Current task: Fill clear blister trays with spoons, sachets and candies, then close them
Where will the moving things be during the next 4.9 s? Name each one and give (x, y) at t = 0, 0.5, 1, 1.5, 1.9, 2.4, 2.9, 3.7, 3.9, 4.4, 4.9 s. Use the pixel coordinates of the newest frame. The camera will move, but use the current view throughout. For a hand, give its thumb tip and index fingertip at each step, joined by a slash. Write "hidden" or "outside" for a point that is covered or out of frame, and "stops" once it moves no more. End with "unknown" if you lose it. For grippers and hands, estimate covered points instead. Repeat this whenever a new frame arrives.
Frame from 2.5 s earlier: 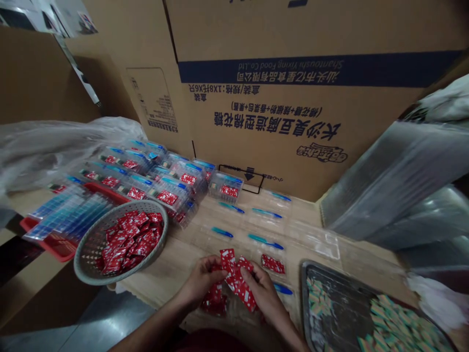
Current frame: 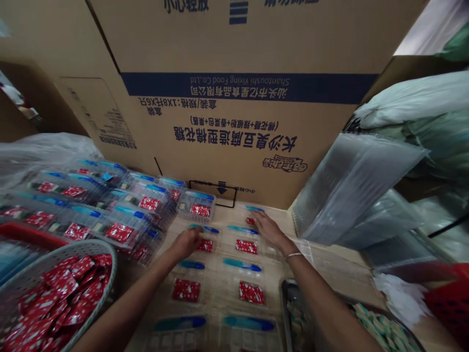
left hand: (197, 239)/(203, 234) (73, 283)/(74, 270) outside/(195, 317) (274, 346)/(278, 346) outside/(332, 338) outside outside outside outside outside outside
right hand: (255, 218)/(249, 215) (315, 315)/(307, 307) outside outside outside outside outside outside outside outside outside

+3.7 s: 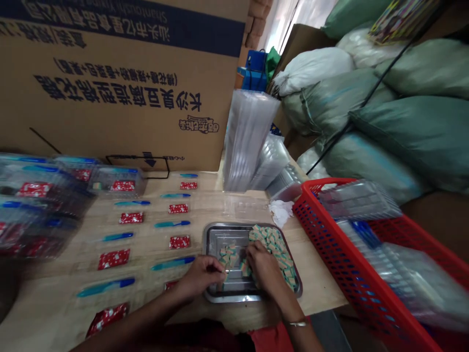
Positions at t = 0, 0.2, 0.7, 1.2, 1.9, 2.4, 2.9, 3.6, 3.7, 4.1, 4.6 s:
small tan and green packets: (224, 270) (226, 266) (222, 265) (224, 259) (219, 263) (214, 269) (212, 273) (180, 285) (173, 282) (137, 305) (145, 298)
left hand: (226, 276)/(223, 275) (228, 269)/(221, 269) (224, 272)/(219, 268) (223, 266)/(219, 262) (220, 270)/(223, 263) (216, 284)/(221, 248) (214, 276)/(212, 258) (187, 287)/(188, 265) (167, 286)/(171, 264) (135, 299)/(154, 288) (145, 301)/(154, 292)
right hand: (251, 252)/(246, 258) (237, 263)/(237, 268) (232, 258)/(227, 261) (233, 256)/(233, 257) (224, 266)/(222, 260) (218, 277)/(210, 277) (217, 273)/(220, 276) (193, 279)/(194, 277) (189, 275)/(191, 273) (154, 306)/(146, 311) (159, 298)/(154, 302)

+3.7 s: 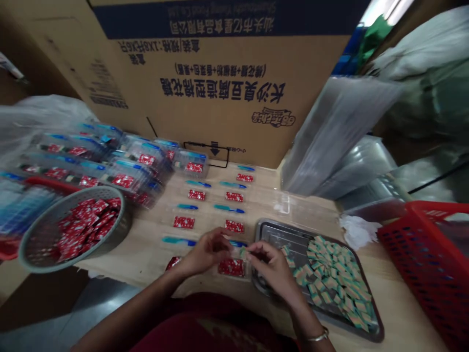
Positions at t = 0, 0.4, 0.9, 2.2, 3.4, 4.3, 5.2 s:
small tan and green packets: (242, 253) (206, 260) (209, 258) hidden hidden (209, 261) (209, 261)
small tan and green packets: hidden hidden hidden hidden (281, 260) (287, 265) (266, 254)
left hand: (228, 256)/(231, 240) (198, 256)/(211, 254) (205, 261)/(211, 257) (206, 260)/(210, 266) (268, 258)/(274, 261) (284, 263)/(275, 260) (264, 257)/(259, 254)
right hand: (248, 255)/(248, 254) (212, 268)/(206, 270) (214, 264)/(210, 266) (280, 252)/(274, 252) (294, 280)/(285, 280) (283, 265)/(277, 265) (273, 256)/(268, 258)

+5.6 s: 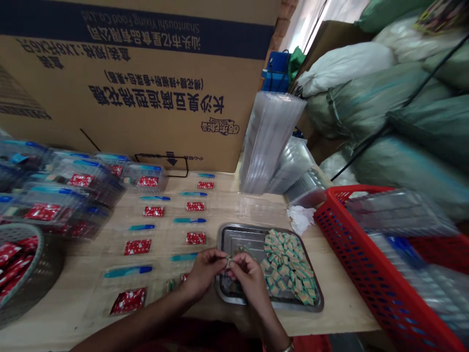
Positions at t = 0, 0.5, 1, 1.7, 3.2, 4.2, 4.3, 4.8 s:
small tan and green packets: (229, 262) (222, 262) (196, 269) (163, 240) (175, 236) stops
small tan and green packets: hidden hidden hidden hidden (236, 256) (227, 260) (226, 256) (230, 256)
left hand: (231, 259)/(228, 260) (224, 266)/(220, 261) (203, 278)/(201, 268) (156, 246)/(162, 238) (238, 258)/(233, 255) (232, 261)/(226, 258) stops
right hand: (230, 261)/(233, 265) (235, 286)/(230, 290) (205, 271)/(203, 274) (172, 241)/(166, 244) (237, 256)/(240, 259) (241, 250)/(238, 251) (241, 250)/(237, 249) (235, 254)/(232, 258)

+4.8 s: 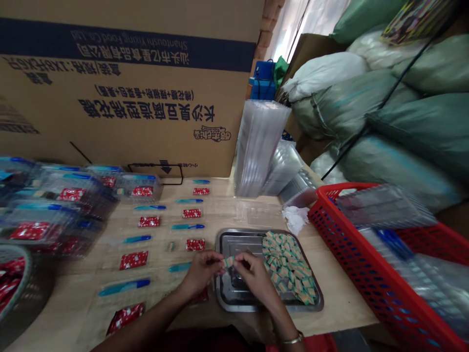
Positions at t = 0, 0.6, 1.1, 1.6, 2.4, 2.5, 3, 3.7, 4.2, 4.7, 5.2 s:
small tan and green packets: (228, 262) (225, 266) (227, 266) (230, 268) (228, 270) (227, 272) (227, 273) (224, 274) (222, 271) (221, 268) (200, 268)
left hand: (229, 265)/(225, 262) (230, 269)/(229, 265) (232, 271)/(227, 267) (230, 268)/(228, 266) (225, 272)/(224, 265) (224, 273)/(224, 266) (226, 272)/(224, 268) (226, 274)/(223, 271) (225, 269)/(222, 266) (222, 269)/(217, 264) (205, 267)/(203, 262)
right hand: (233, 260)/(231, 264) (228, 268)/(226, 270) (231, 266)/(230, 268) (231, 267)/(230, 268) (228, 270)/(229, 269) (228, 271)/(228, 272) (226, 271)/(230, 276) (238, 259)/(237, 262) (226, 272)/(221, 274) (226, 265)/(227, 266) (207, 266)/(202, 269)

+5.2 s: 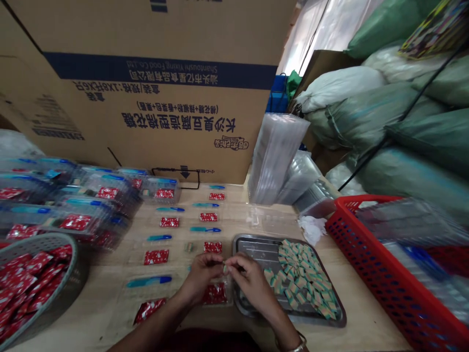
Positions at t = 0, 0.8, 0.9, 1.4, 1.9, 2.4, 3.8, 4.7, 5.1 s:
small tan and green packets: (225, 266) (195, 259) (199, 247) (191, 218) (195, 218) (198, 217) stops
left hand: (228, 267)/(224, 262) (198, 261)/(194, 255) (193, 253)/(193, 246) (190, 239)/(194, 227) (196, 236)/(194, 224) (201, 230)/(196, 223) (255, 275)/(249, 272) (248, 273)/(244, 268) (245, 271)/(240, 265)
right hand: (229, 265)/(224, 269) (203, 258)/(198, 260) (204, 245)/(201, 246) (194, 218)/(189, 221) (213, 221)/(209, 216) (285, 294)/(277, 289) (257, 269)/(251, 269) (263, 264)/(256, 265) (254, 270)/(251, 273)

